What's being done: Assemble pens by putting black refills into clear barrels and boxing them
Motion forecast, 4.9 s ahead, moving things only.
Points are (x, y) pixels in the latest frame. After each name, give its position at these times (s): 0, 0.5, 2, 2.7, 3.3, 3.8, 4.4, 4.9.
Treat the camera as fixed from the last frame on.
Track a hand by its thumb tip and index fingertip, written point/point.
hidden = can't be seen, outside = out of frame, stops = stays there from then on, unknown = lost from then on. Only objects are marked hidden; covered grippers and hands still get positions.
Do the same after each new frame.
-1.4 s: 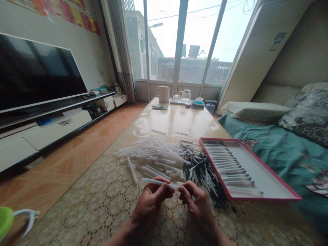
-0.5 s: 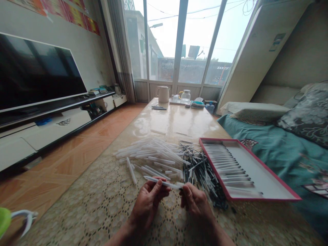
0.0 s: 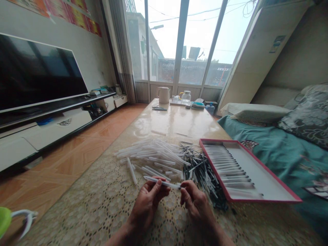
clear pen barrel: (163, 182) (163, 183) (164, 184) (165, 182) (190, 173) (178, 181) (174, 187) (177, 185)
left hand: (163, 181)/(164, 181) (164, 182)/(165, 182) (165, 182)/(165, 181) (168, 186)/(169, 180) (170, 188)/(170, 186) (168, 191)/(174, 189) (176, 194)/(177, 193) (171, 189)/(172, 186)
right hand: (183, 189)/(180, 193) (183, 189)/(182, 196) (182, 190)/(182, 201) (178, 191)/(172, 188) (199, 183)/(197, 185) (187, 190)/(181, 185) (176, 196)/(175, 194) (181, 193)/(178, 192)

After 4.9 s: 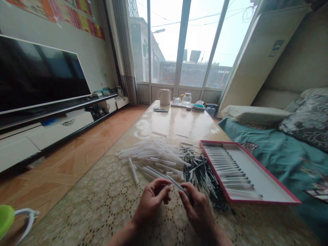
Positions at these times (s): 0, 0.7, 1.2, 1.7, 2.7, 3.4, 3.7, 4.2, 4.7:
clear pen barrel: (177, 184) (175, 189) (173, 189) (173, 195) (243, 175) (239, 191) (238, 193) (239, 195) (246, 195)
left hand: (172, 188)/(172, 185) (163, 178)/(161, 185) (165, 181)/(162, 191) (167, 186)/(165, 197) (172, 186)/(171, 190) (174, 188)/(173, 191) (174, 188)/(173, 192) (174, 189)/(173, 192) (160, 176)/(159, 179)
right hand: (182, 193)/(178, 192) (184, 198)/(179, 194) (184, 199)/(180, 197) (181, 201)/(182, 210) (250, 182)/(247, 180) (251, 193)/(247, 195) (241, 192)/(252, 203) (237, 187)/(246, 199) (214, 177)/(211, 180)

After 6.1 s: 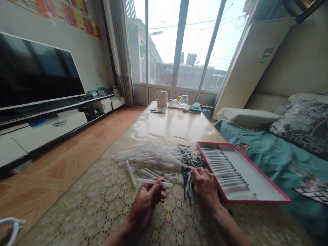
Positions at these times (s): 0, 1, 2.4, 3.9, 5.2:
black pen refill: (192, 175) (178, 178) hidden hidden hidden
left hand: (162, 180)/(165, 181) (154, 180)/(156, 178) (161, 182)/(161, 181) (164, 185)/(164, 184) (165, 185)/(166, 185)
right hand: (197, 176)/(189, 169) (195, 178)/(193, 177) (186, 183)/(188, 187) (179, 190)/(178, 193) (177, 188)/(177, 200)

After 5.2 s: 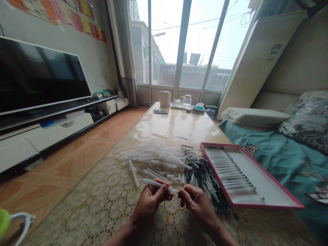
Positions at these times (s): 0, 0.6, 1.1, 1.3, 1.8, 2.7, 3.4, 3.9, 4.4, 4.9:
right hand: (179, 189)/(180, 202) (178, 194)/(178, 196) (179, 191)/(180, 199) (180, 191)/(181, 202) (181, 189)/(182, 203) (181, 193)/(180, 194) (180, 193)/(179, 195) (181, 192)/(180, 197) (182, 191)/(181, 204) (182, 191)/(183, 205)

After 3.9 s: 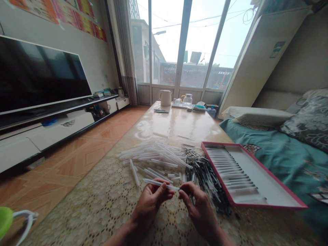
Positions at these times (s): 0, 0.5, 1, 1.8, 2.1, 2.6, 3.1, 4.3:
clear pen barrel: (161, 185) (163, 186) (163, 186) (163, 185) (163, 185) (163, 186) (169, 184) (173, 184)
left hand: (168, 185)/(169, 185) (169, 187)/(169, 186) (169, 186)/(169, 186) (168, 185)/(169, 185) (168, 186)/(169, 185) (168, 186)/(170, 185) (164, 182)/(164, 182) (162, 190)/(167, 177)
right hand: (182, 192)/(181, 196) (183, 190)/(182, 203) (183, 190)/(184, 204) (183, 191)/(183, 203) (183, 191)/(182, 203) (182, 191)/(182, 205) (187, 186)/(189, 203) (186, 189)/(182, 191)

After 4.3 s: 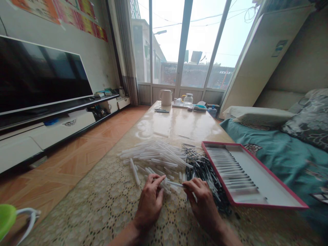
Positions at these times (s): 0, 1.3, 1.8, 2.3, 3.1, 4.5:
clear pen barrel: (173, 183) (179, 191) (178, 188) (180, 182) (175, 185) (244, 180)
clear pen cap: hidden hidden (164, 188) (165, 180) (164, 182) hidden
left hand: (162, 189)/(167, 176) (168, 197)/(175, 186) (166, 189)/(171, 185) (167, 182)/(166, 180) (167, 180)/(167, 183) (165, 178)/(165, 177)
right hand: (186, 188)/(182, 190) (192, 191)/(190, 194) (191, 190)/(189, 192) (195, 188)/(192, 186) (184, 191)/(184, 193) (248, 181)/(243, 181)

